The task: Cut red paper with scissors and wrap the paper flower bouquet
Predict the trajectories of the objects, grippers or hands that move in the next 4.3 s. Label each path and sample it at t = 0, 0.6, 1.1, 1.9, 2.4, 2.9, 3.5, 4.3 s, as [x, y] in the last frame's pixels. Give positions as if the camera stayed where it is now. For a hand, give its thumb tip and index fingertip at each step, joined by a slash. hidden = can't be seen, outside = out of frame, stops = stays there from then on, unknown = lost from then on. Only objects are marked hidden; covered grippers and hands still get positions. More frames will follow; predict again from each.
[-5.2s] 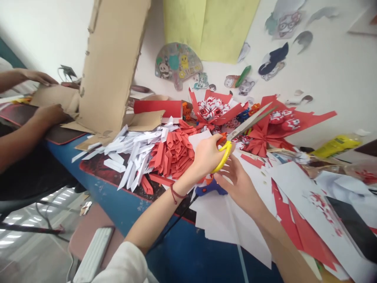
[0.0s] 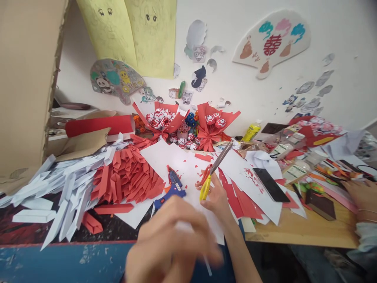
scissors with red and yellow handles: [212, 171] [184, 165] [129, 106] [90, 88] [81, 56] [182, 140] [200, 155] [231, 160]
right hand: [201, 202]/[207, 168] [183, 204]/[199, 158] [197, 233]/[199, 255] unknown

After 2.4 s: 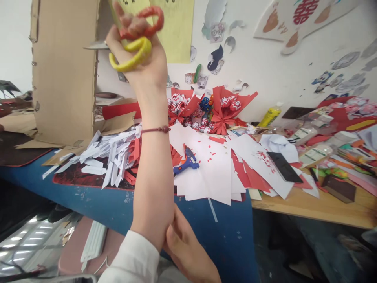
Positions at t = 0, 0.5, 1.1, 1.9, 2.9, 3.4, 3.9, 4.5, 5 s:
scissors with red and yellow handles: [125, 43] [198, 114] [213, 129] [243, 135] [264, 141] [270, 146] [267, 145] [265, 144] [263, 143]
blue hot glue gun: [188, 161] [188, 161] [188, 161] [188, 161] [176, 159] [180, 162] [185, 166] [187, 169] [191, 175]
left hand: [112, 17]/outside [198, 121]/[197, 122] [206, 142]/[209, 135] [191, 138]/[189, 138] [164, 168]/[164, 163] [162, 172]/[167, 163] [165, 176]/[172, 167] [164, 177]/[172, 168] [166, 182]/[173, 173]
right hand: [169, 234]/[155, 205] [212, 182]/[204, 183] [194, 155]/[201, 135] [216, 147]/[228, 135] [229, 145]/[246, 137] [233, 144]/[255, 138] [229, 144]/[252, 138] [229, 144]/[250, 138] [227, 145]/[247, 139]

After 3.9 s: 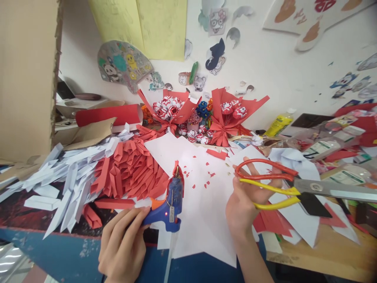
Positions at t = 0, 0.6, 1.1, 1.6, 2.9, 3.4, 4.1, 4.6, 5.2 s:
scissors with red and yellow handles: [302, 186] [299, 185] [293, 181] [286, 175] [340, 219] [326, 209] [322, 211] [321, 210] [315, 202]
blue hot glue gun: [170, 207] [171, 213] [177, 226] [136, 198] [176, 197] [148, 193] [140, 189] [139, 190] [153, 190]
left hand: [140, 219]/[148, 210] [135, 225]/[147, 215] [136, 235]/[147, 224] [131, 217]/[136, 215] [156, 214]/[159, 200] [144, 208]/[145, 219] [143, 208]/[147, 209] [142, 211]/[148, 210] [144, 210]/[147, 204]
right hand: [236, 174]/[272, 167] [235, 175]/[269, 167] [232, 175]/[263, 168] [230, 176]/[261, 165] [258, 178]/[288, 177] [248, 176]/[292, 179] [245, 179]/[263, 179] [243, 178]/[261, 177] [242, 178]/[285, 176]

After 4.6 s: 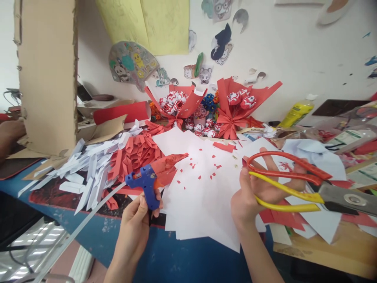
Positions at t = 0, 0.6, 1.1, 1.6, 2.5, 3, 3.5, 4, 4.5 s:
scissors with red and yellow handles: [327, 195] [323, 189] [321, 182] [271, 151] [212, 139] [181, 77] [189, 82] [173, 79] [167, 77]
blue hot glue gun: [148, 179] [161, 181] [182, 179] [185, 179] [184, 182] stops
left hand: [149, 195]/[155, 196] [152, 195]/[155, 190] [171, 193]/[171, 185] [176, 189]/[180, 181] [206, 154]/[206, 145] [187, 97]/[178, 92] [189, 105]/[175, 85] [182, 94]/[160, 78] [175, 88]/[156, 77]
right hand: [245, 166]/[264, 164] [245, 166]/[291, 163] [246, 166]/[290, 160] [222, 167]/[248, 148] [202, 184]/[215, 146] unknown

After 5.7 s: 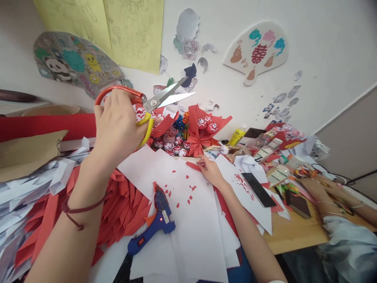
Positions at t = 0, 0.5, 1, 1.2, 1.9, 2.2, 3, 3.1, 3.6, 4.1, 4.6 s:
scissors with red and yellow handles: [150, 105] [150, 105] [152, 105] [151, 104] [149, 102] [148, 102] [150, 102] [149, 102] [149, 102] [151, 103] [167, 106]
tiny red paper petal: hidden hidden hidden hidden hidden hidden hidden hidden hidden [196, 199] [194, 148]
left hand: [157, 118]/[135, 102] [158, 119]/[137, 103] [159, 120]/[137, 102] [155, 120]/[137, 101] [158, 120]/[138, 97] [158, 120]/[138, 93] [158, 123]/[140, 98] [160, 123]/[138, 96] [163, 123]/[139, 98] [155, 120]/[140, 98] [184, 117]/[171, 124]
right hand: [201, 167]/[197, 157] [198, 168]/[195, 166] [196, 167]/[195, 170] [196, 167]/[194, 170] [199, 196]/[196, 200] [209, 196]/[200, 196] [197, 201]/[197, 204] [197, 201]/[197, 204] [203, 199]/[201, 200] [201, 201]/[201, 204] [195, 152]/[194, 153]

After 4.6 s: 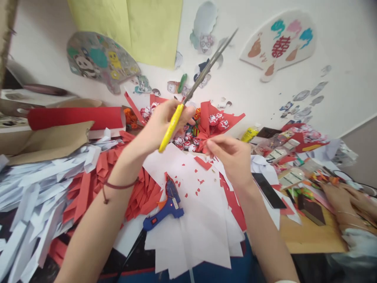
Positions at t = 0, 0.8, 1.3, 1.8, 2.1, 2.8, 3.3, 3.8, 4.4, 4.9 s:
scissors with red and yellow handles: [186, 101] [181, 88] [179, 86] [176, 86] [163, 76] [160, 79] [181, 98] [183, 98] [186, 100] [188, 105]
tiny red paper petal: [207, 141] [197, 119] [195, 112] [189, 110] hidden hidden hidden hidden hidden hidden
left hand: [201, 111]/[187, 118] [205, 117]/[187, 114] [204, 113]/[183, 109] [195, 112]/[179, 109] [187, 105]/[171, 102] [183, 104]/[168, 103] [189, 120]/[178, 116] [187, 121]/[180, 118] [191, 124]/[182, 120] [196, 127]/[186, 122]
right hand: [207, 145]/[206, 146] [200, 122]/[197, 123] [201, 122]/[197, 122] [201, 127]/[199, 127] [185, 164]/[183, 164] [178, 169]/[179, 169] [189, 128]/[191, 130] [182, 168]/[181, 169] [177, 184]/[178, 180] [173, 202]/[180, 192]

